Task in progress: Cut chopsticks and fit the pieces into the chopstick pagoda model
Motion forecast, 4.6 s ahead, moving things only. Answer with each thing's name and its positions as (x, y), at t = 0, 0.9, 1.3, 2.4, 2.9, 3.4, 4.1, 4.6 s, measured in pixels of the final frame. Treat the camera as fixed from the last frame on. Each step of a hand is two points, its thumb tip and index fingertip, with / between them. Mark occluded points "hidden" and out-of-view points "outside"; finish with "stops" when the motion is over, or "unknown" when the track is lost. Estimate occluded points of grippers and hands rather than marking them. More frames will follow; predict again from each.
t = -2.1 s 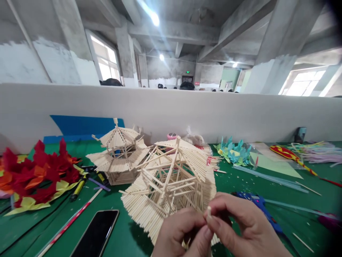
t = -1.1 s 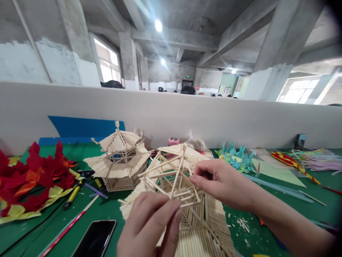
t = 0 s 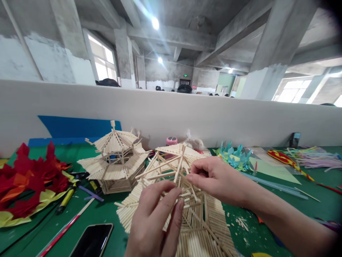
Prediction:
short chopstick piece: (191, 186) (189, 188) (189, 187) (187, 180) (186, 181) (186, 180) (186, 181) (188, 182)
left hand: (174, 208)/(181, 195) (184, 201)/(184, 183) (185, 199)/(186, 183) (182, 200)/(189, 186) (182, 203)/(188, 191) (183, 202)/(188, 189) stops
right hand: (190, 178)/(200, 188) (189, 177)/(201, 186) (190, 178)/(201, 187) (188, 178)/(200, 187) (191, 175)/(182, 167) (190, 178)/(182, 169) (190, 177)/(182, 167) (205, 181)/(199, 167)

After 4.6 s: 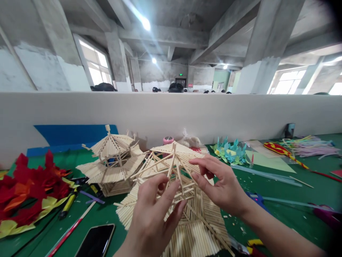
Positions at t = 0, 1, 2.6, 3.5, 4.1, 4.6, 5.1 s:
left hand: (175, 198)/(179, 183) (173, 197)/(181, 185) (118, 216)/(115, 202) (126, 211)/(111, 193) (163, 199)/(167, 188) stops
right hand: (194, 176)/(188, 163) (187, 195)/(189, 181) (225, 206)/(215, 193) (237, 219)/(242, 202) (189, 198)/(182, 193) stops

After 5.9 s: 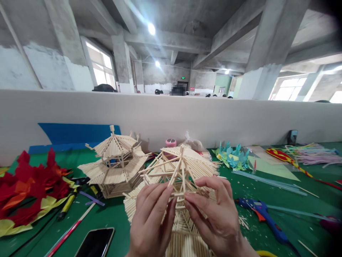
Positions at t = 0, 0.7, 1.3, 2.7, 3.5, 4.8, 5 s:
short chopstick piece: (184, 180) (184, 181) (182, 175) (181, 175) (181, 174) (184, 172) (183, 171)
left hand: (168, 201)/(175, 191) (168, 202)/(175, 193) (179, 199)/(187, 193) (179, 204)/(188, 196) (179, 203)/(187, 197) (177, 213)/(186, 204) (176, 212)/(186, 203)
right hand: (195, 201)/(188, 198) (193, 204)/(188, 197) (195, 172)/(186, 164) (189, 173)/(181, 169) (190, 174)/(181, 169) (187, 192)/(175, 188) (187, 192)/(176, 190)

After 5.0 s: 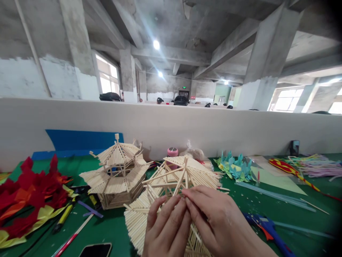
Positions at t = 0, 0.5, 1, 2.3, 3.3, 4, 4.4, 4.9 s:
short chopstick piece: (186, 182) (187, 182) (187, 191) (187, 187) (187, 187) (187, 186) (187, 186) (190, 192)
left hand: (181, 226)/(191, 216) (183, 225)/(191, 215) (186, 215)/(188, 204) (185, 213)/(191, 209) (185, 211)/(192, 208) (184, 212)/(191, 208) (186, 211)/(191, 208) (185, 225)/(187, 213)
right hand: (192, 204)/(180, 202) (193, 204)/(179, 195) (209, 189)/(199, 180) (197, 186)/(186, 178) (189, 170)/(182, 164) (189, 167)/(182, 164) (189, 167)/(182, 164) (206, 168)/(199, 158)

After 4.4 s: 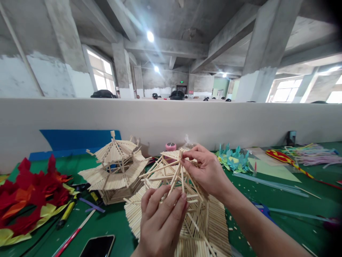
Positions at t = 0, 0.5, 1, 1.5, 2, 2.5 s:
left hand: (181, 202)/(187, 199) (181, 215)/(182, 204) outside outside outside unknown
right hand: (184, 161)/(178, 158) (200, 161)/(193, 151) (277, 211)/(267, 195) outside outside outside

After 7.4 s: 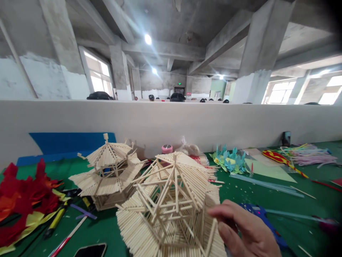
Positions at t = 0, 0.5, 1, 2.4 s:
short chopstick piece: (211, 238) outside outside outside

